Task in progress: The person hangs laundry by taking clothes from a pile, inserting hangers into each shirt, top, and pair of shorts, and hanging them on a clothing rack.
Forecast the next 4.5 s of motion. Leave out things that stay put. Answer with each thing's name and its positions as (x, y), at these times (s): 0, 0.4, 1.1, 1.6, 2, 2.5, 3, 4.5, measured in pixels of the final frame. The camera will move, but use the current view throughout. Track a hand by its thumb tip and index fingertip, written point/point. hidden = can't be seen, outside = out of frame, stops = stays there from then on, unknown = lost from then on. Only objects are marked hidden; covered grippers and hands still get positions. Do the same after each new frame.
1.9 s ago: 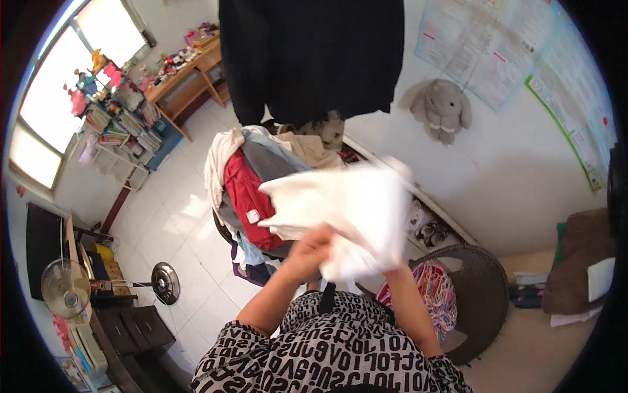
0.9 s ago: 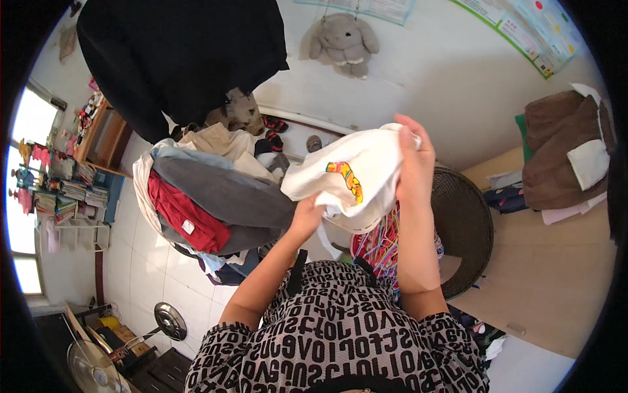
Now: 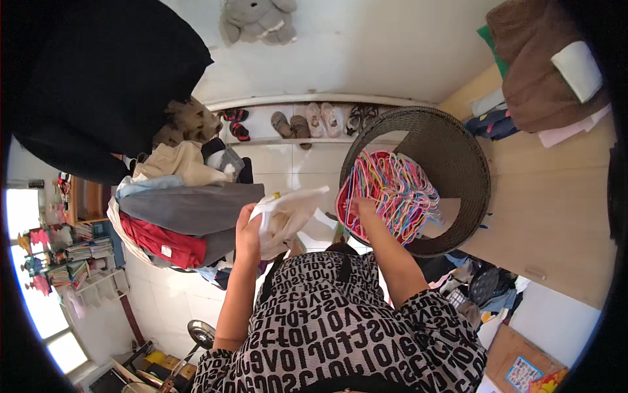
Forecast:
white T-shirt with yellow print: (285, 218) (272, 244) (277, 231) (283, 233) (279, 215) (267, 171) (285, 155) (265, 183)
blue hanger: hidden hidden hidden (341, 215) (326, 192) (297, 192) (306, 180) (309, 178)
left hand: (260, 212)/(264, 205) (252, 242)/(253, 235) (254, 240)/(255, 235) (268, 229)/(270, 224) (258, 200)/(260, 198) (267, 188)/(264, 186) (273, 206)/(262, 194) (215, 171)/(210, 169)
right hand: (350, 201)/(350, 201) (356, 205)/(355, 209) (338, 206)/(336, 217) (364, 197)/(357, 201) (340, 203)/(336, 199) (299, 186)/(290, 184) (321, 135)/(311, 135) (335, 184)/(325, 184)

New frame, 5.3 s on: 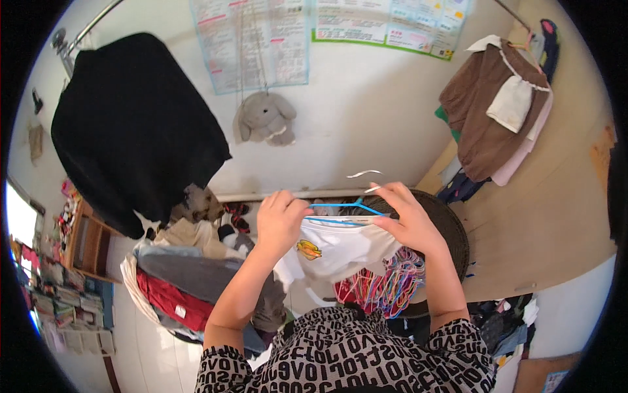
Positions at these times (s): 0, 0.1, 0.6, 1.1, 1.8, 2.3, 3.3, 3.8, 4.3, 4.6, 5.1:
white T-shirt with yellow print: (336, 248) (330, 243) (442, 186) (497, 101) (483, 111) stops
cream shorts: (132, 280) (132, 280) (132, 280) (132, 280) (132, 280) (132, 288) (279, 257) (285, 277) (303, 287) (292, 295) (282, 269)
blue hanger: (348, 210) (343, 196) (470, 116) (522, 45) hidden hidden hidden hidden hidden hidden hidden
pale pink plastic hanger: hidden hidden hidden hidden hidden hidden hidden hidden (368, 283) (352, 267) (316, 275)
left hand: (308, 213)/(302, 209) (304, 199)/(299, 196) (433, 153)/(440, 120) (510, 125)/(522, 104) (230, 243)/(224, 235) (145, 272)/(131, 272) (265, 271)/(272, 265) (269, 270)/(272, 270) (275, 294)/(275, 287) (272, 287)/(272, 281) (268, 263)/(270, 256)
right hand: (377, 218)/(375, 194) (397, 217)/(397, 195) (500, 154)/(501, 157) (531, 45)/(533, 53) (425, 202)/(422, 205) (298, 264)/(299, 264) (281, 254)/(274, 250) (320, 289)/(317, 286) (368, 283)/(367, 287) (354, 274)/(352, 279) (347, 260)/(342, 270)

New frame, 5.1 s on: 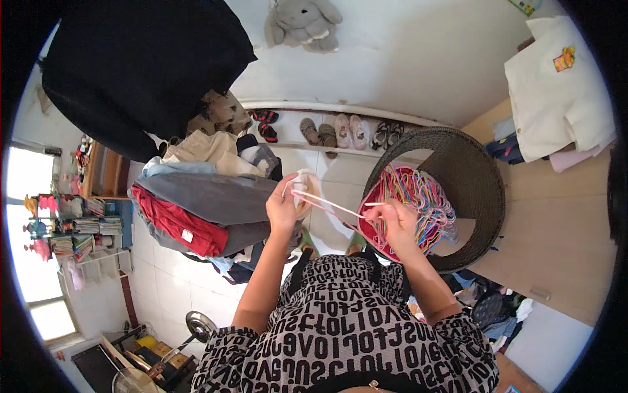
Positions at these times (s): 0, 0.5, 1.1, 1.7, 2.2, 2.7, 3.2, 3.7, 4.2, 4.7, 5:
cream shorts: (305, 195) (287, 192) (320, 129) (316, 180) (363, 178) (520, 133) hidden (564, 103) stops
red sleeveless top: (180, 223) (180, 223) (180, 223) (180, 223) (180, 223) (180, 223) (180, 223) (180, 223) (180, 214) (204, 206) (296, 213)
pale pink plastic hanger: (343, 212) (328, 207) (345, 163) (360, 160) (389, 139) (519, 61) hidden hidden hidden hidden hidden
left hand: (290, 185)/(294, 177) (271, 171)/(279, 163) (288, 197)/(286, 184) (305, 181)/(301, 163) (337, 130)/(340, 116) (435, 47)/(434, 37) (573, 79)/(574, 66) (368, 122)/(371, 112) (168, 199)/(148, 206) (214, 229)/(215, 226) (285, 223)/(289, 210)
right hand: (385, 203)/(375, 212) (338, 215)/(332, 210) (372, 129)/(361, 127) (366, 158)/(354, 159) (399, 151)/(398, 125) (561, 144)/(558, 146) unknown

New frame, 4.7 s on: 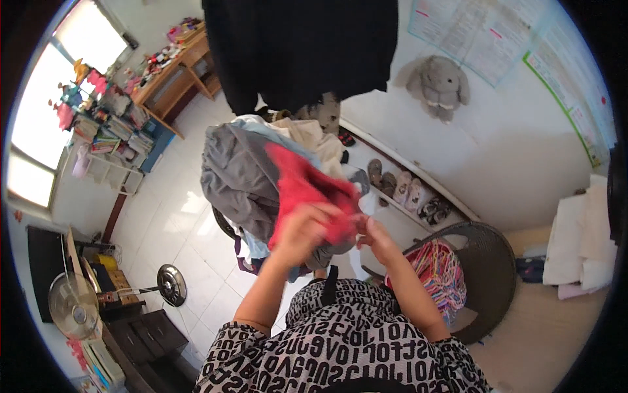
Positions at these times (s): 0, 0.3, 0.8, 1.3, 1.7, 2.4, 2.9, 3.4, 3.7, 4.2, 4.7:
red sleeveless top: (309, 196) (407, 242) (443, 234) (465, 249) (440, 267) (421, 256) (417, 254) (425, 250) (436, 244) (452, 248) (454, 238)
bright pink hanger with metal hook: hidden hidden hidden hidden hidden hidden (409, 267) (416, 267) (422, 260) (436, 249) (460, 232)
left hand: (319, 224)/(319, 221) (387, 249)/(386, 240) (397, 230)/(394, 204) (388, 250)/(392, 229) (380, 245)/(384, 242) (369, 243)/(363, 241) (371, 244)/(367, 246) (384, 230)/(381, 232) (410, 220)/(407, 221) (424, 238)/(437, 226) (408, 258)/(409, 235)
right hand: (369, 224)/(357, 221) (394, 226)/(390, 220) (418, 255)/(421, 243) (412, 248)/(411, 243) (427, 270)/(426, 267) (415, 273)/(411, 275) (415, 265)/(409, 269) (436, 283)/(423, 283) (449, 278)/(435, 287) (445, 256)/(444, 245) (490, 217)/(485, 208)

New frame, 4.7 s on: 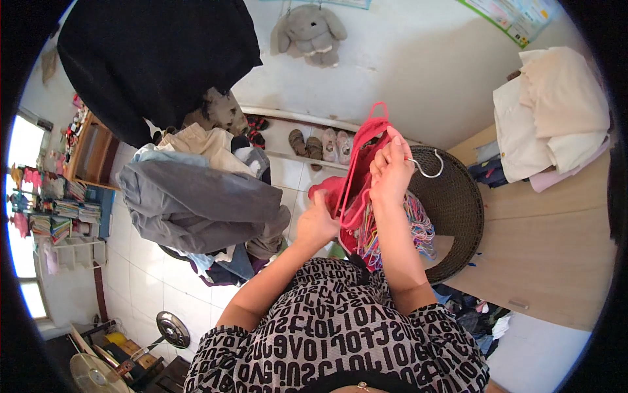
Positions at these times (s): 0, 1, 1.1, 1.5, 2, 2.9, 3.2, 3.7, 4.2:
red sleeveless top: (353, 177) (351, 162) (356, 161) (401, 154) (546, 133) (545, 109) stops
gray pants: (199, 204) (199, 204) (199, 204) (199, 204) (199, 204) (199, 204) (195, 198) (227, 202) (316, 205)
bright pink hanger with metal hook: (368, 167) (367, 153) (373, 151) (433, 117) hidden hidden hidden hidden hidden
left hand: (333, 214)/(323, 191) (313, 131)/(307, 115) (317, 131)/(313, 115) (359, 93)/(356, 89) (497, 101)/(494, 82) (307, 142)/(309, 135) (172, 175)/(159, 178) (278, 243)/(273, 239) (256, 193)/(275, 188)
right hand: (397, 138)/(388, 131) (382, 156)/(382, 158) (387, 155)/(386, 157) (467, 169)/(478, 151) (600, 160)/(596, 161) (529, 151)/(530, 148) (381, 182)/(381, 182) (290, 178)/(281, 181) (300, 206)/(298, 193)

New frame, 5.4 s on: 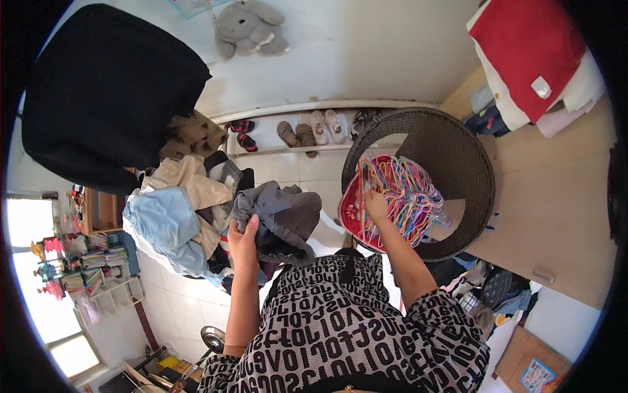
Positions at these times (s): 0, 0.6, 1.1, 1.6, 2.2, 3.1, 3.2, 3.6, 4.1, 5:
gray pants: (280, 218) (271, 217) (249, 209) (226, 211) (221, 193) (274, 204) (274, 219) (283, 208) (292, 305) (547, 31)
bright pink hanger with metal hook: (365, 196) (372, 196) (298, 222) (280, 219) (291, 199) (303, 168) (317, 174) (376, 143) (356, 122) hidden
left hand: (255, 215)/(252, 209) (264, 198)/(262, 193) (255, 177)/(259, 170) (250, 177)/(251, 172) (260, 185)/(240, 169) (287, 190)/(277, 183) (251, 170)/(237, 158) (222, 148)/(223, 145) (305, 135)/(287, 115) outside
right hand: (368, 191)/(368, 197) (393, 193)/(392, 208) (338, 222)/(352, 234) (304, 266)/(299, 215) (301, 191)/(292, 191) (302, 162)/(300, 168) (308, 161)/(308, 166) (369, 128)/(368, 132) (417, 159)/(429, 82) unknown

